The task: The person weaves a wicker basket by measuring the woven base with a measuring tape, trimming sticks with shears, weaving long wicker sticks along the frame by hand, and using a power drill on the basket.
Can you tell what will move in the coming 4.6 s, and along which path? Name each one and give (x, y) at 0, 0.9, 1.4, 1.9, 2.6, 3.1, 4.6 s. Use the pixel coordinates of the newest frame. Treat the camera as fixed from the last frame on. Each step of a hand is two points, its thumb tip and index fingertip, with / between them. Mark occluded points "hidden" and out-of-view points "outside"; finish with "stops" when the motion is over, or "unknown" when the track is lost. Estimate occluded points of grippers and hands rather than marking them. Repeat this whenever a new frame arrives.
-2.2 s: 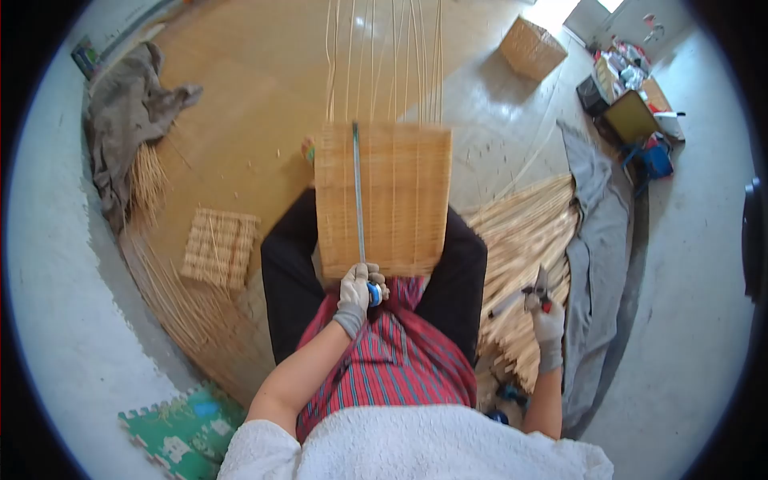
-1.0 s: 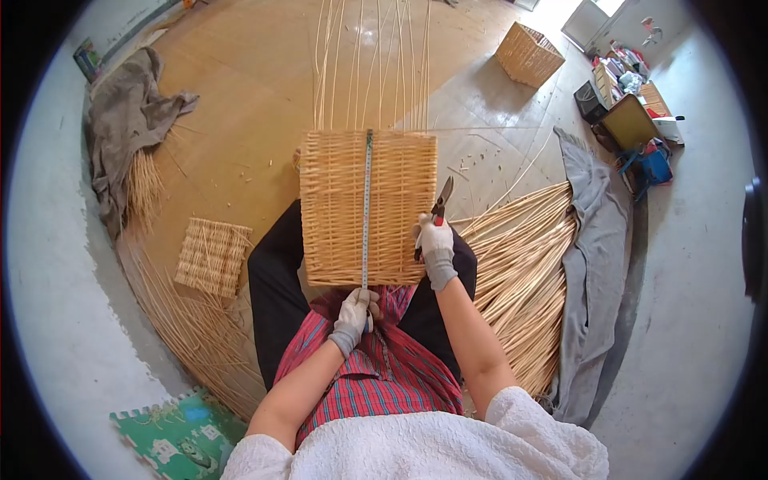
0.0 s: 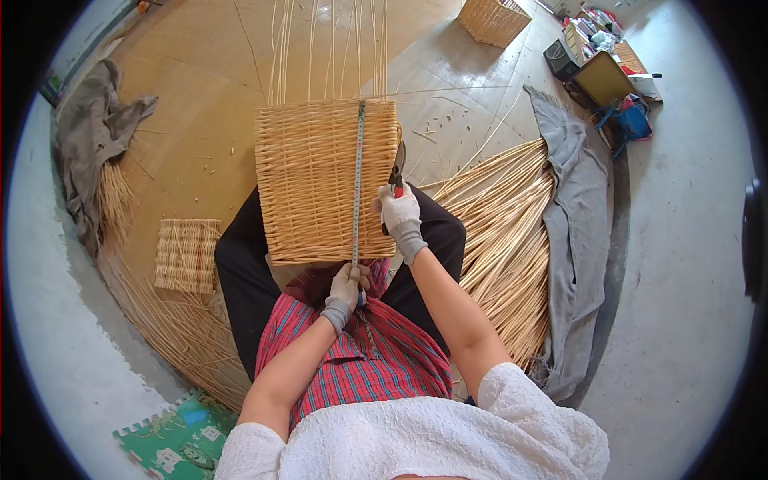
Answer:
wicker basket with long upright sticks: (328, 181) (327, 180) (324, 208) (328, 212) (307, 218) (312, 214) (326, 210)
red-handled shears: (397, 176) (390, 170) (398, 237) (405, 298) (358, 248) (418, 208) (435, 207)
left hand: (356, 265)/(366, 271) (363, 261)/(366, 263) (353, 253)/(349, 243) (368, 230)/(376, 217) (314, 286)/(312, 279) (372, 340)/(380, 331) (376, 229)/(382, 218)
right hand: (382, 188)/(386, 187) (378, 187)/(380, 188) (380, 247)/(401, 228) (394, 324)/(426, 288) (354, 269)/(383, 237) (439, 219)/(444, 184) (461, 187)/(457, 182)

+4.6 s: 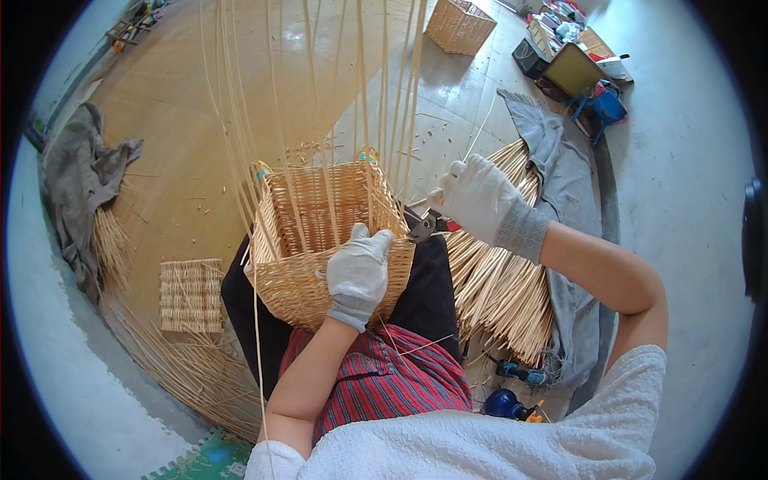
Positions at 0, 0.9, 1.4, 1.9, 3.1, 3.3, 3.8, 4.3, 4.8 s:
wicker basket with long upright sticks: (330, 240) (312, 250) (289, 269) (285, 265) (342, 218) (334, 220) (326, 221) (318, 221) (319, 224)
red-handled shears: (433, 224) (405, 244) (286, 186) (261, 253) (439, 202) (427, 194) (436, 194) (408, 189) (425, 200)
left hand: (380, 252)/(384, 241) (369, 280)/(370, 267) (277, 306)/(265, 293) (283, 317)/(272, 303) (396, 260)/(408, 240) (402, 264)/(415, 240) (404, 260)/(417, 236) (412, 258)/(417, 241) (415, 255)/(417, 238)
right hand: (454, 203)/(450, 198) (421, 252)/(420, 218) (271, 229)/(259, 221) (274, 236)/(273, 229) (465, 189)/(454, 172) (449, 179)/(436, 163) (454, 178)/(443, 170) (427, 167)/(406, 162) (440, 199)/(434, 182)

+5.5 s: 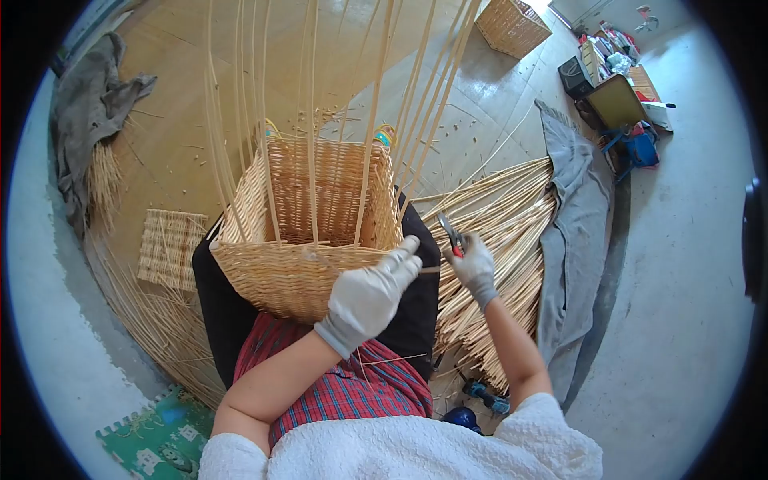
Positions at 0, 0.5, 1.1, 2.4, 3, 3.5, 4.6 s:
wicker basket with long upright sticks: (314, 228) (312, 245) (312, 240) (314, 150) (311, 153) (312, 151) (344, 183)
red-handled shears: (454, 239) (474, 305) stops
left hand: (405, 278)/(413, 259) (381, 329)/(387, 314) (227, 263)/(202, 243) (288, 237)/(275, 210) (333, 236)/(339, 218) (345, 222)/(345, 217) (343, 215)/(334, 209)
right hand: (445, 252)/(466, 239) (370, 365)/(378, 306) (453, 291)/(495, 268) (361, 242)/(362, 227) (355, 222)/(361, 218) (355, 224)/(362, 219) (490, 352)/(503, 354)

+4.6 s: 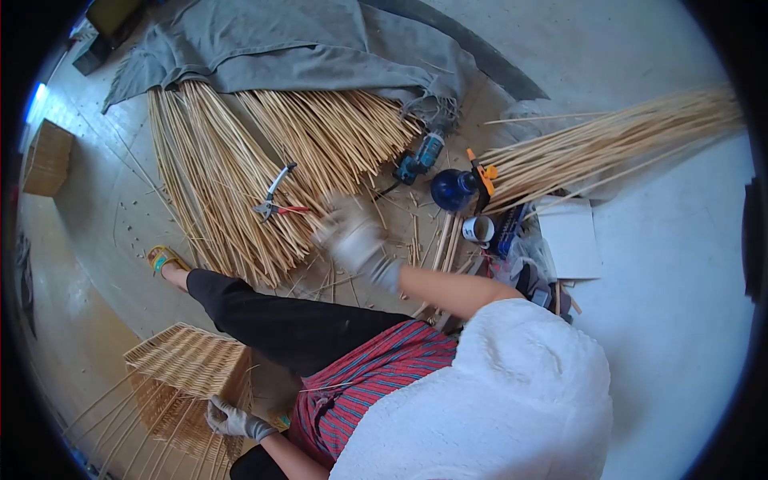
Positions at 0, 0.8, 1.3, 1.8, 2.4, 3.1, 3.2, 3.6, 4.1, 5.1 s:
wicker basket with long upright sticks: (192, 390) (181, 390) (187, 399) (182, 424) (183, 413) (184, 412) (184, 413) (186, 410) (187, 409) (184, 384)
blue and black cordless drill: (420, 158) (418, 160) (399, 186) (249, 367) (194, 416) (192, 425) (193, 420) (193, 417) (191, 412) (175, 390)
left hand: (212, 396)/(211, 400) (215, 395)/(210, 400) (221, 392)/(214, 399) (223, 400)/(212, 400) (224, 395)/(213, 395) (224, 393)/(215, 393) (223, 393)/(215, 394) (224, 392)/(215, 392) (224, 395)/(217, 389) (209, 340)/(181, 337)
right hand: (316, 234)/(325, 203) (404, 166)/(415, 161) (387, 200)/(389, 200) (272, 373)/(250, 355) (217, 431)/(200, 416) (211, 435)/(194, 425) (211, 430)/(194, 420) (213, 429)/(195, 418) (213, 426)/(196, 413) (215, 412)/(192, 393)

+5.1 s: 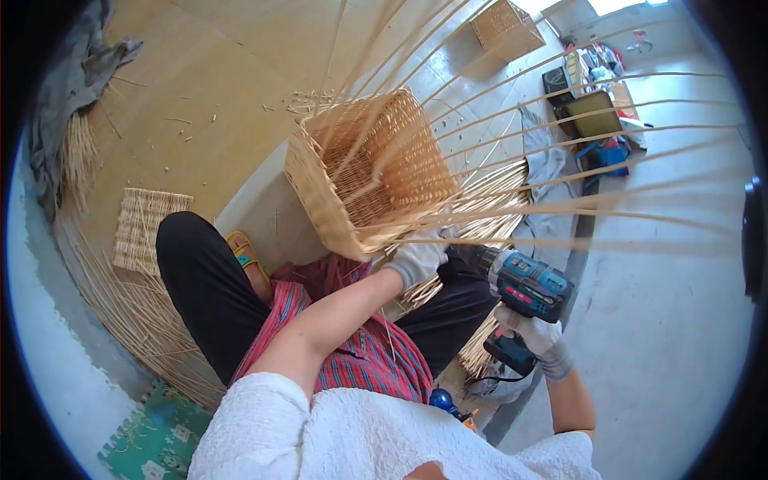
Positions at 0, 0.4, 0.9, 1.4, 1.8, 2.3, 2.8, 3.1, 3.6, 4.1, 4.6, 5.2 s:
wicker basket with long upright sticks: (370, 172) (370, 174) (363, 177) (363, 178) (361, 177) (361, 181) (361, 176) (364, 174) (337, 182) (334, 179) (351, 169) (375, 183)
blue and black cordless drill: (523, 286) (466, 310) (442, 297) (442, 292) (439, 287) (431, 289) (423, 274) (506, 313) (446, 380) (452, 358) (462, 345) (452, 327)
left hand: (442, 254)/(455, 228) (341, 248)/(336, 243) (369, 246)/(344, 232) (370, 248)/(349, 234) (371, 251)/(349, 240) (372, 253)/(346, 242) (373, 247)/(346, 236) (370, 242)/(344, 229) (344, 258)/(340, 256) (376, 234)/(376, 235) (302, 236)/(294, 228) (357, 249)/(339, 238)
right hand: (499, 311)/(500, 286) (451, 337)/(450, 310) (425, 324)/(430, 299) (428, 318)/(430, 294) (422, 313)/(425, 290) (418, 315)/(420, 293) (415, 303)/(416, 274) (469, 351)/(473, 315) (424, 405)/(431, 371) (434, 387)/(436, 352) (438, 368)/(445, 340) (424, 353)/(434, 323)

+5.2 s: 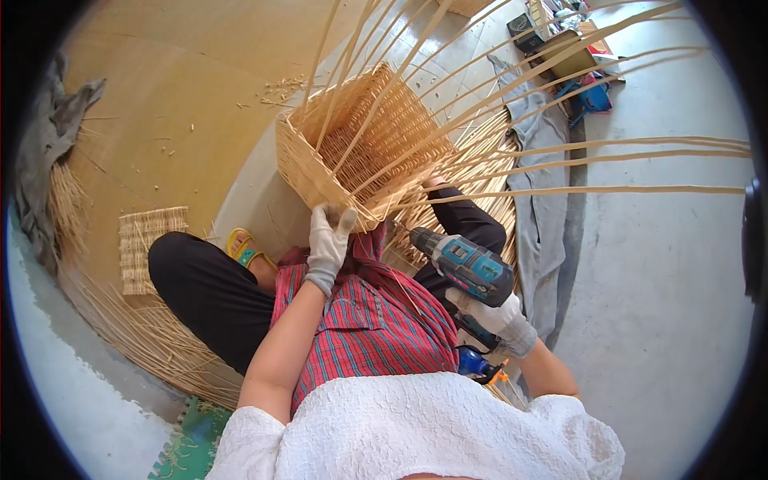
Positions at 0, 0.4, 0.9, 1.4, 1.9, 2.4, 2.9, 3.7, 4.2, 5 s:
wicker basket with long upright sticks: (364, 146) (366, 148) (366, 151) (360, 154) (357, 159) (356, 156) (358, 158) (361, 155) (364, 149) (316, 155)
blue and black cordless drill: (469, 268) (464, 262) (457, 263) (452, 258) (457, 255) (455, 249) (465, 258) (444, 240) (482, 326) (467, 309)
left hand: (359, 212)/(339, 208) (366, 214)/(325, 198) (373, 223)/(337, 201) (377, 225)/(340, 203) (379, 227)/(343, 205) (380, 229)/(346, 209) (379, 231)/(345, 210) (378, 228)/(343, 208) (365, 220)/(336, 214) (354, 216)/(344, 214)
right hand: (447, 300)/(450, 268) (440, 287)/(444, 273) (443, 295)/(442, 264) (435, 288)/(434, 260) (442, 286)/(441, 262) (450, 281)/(441, 258) (455, 297)/(451, 278) (445, 276)/(436, 248) (468, 361)/(461, 327) (456, 341)/(457, 310)

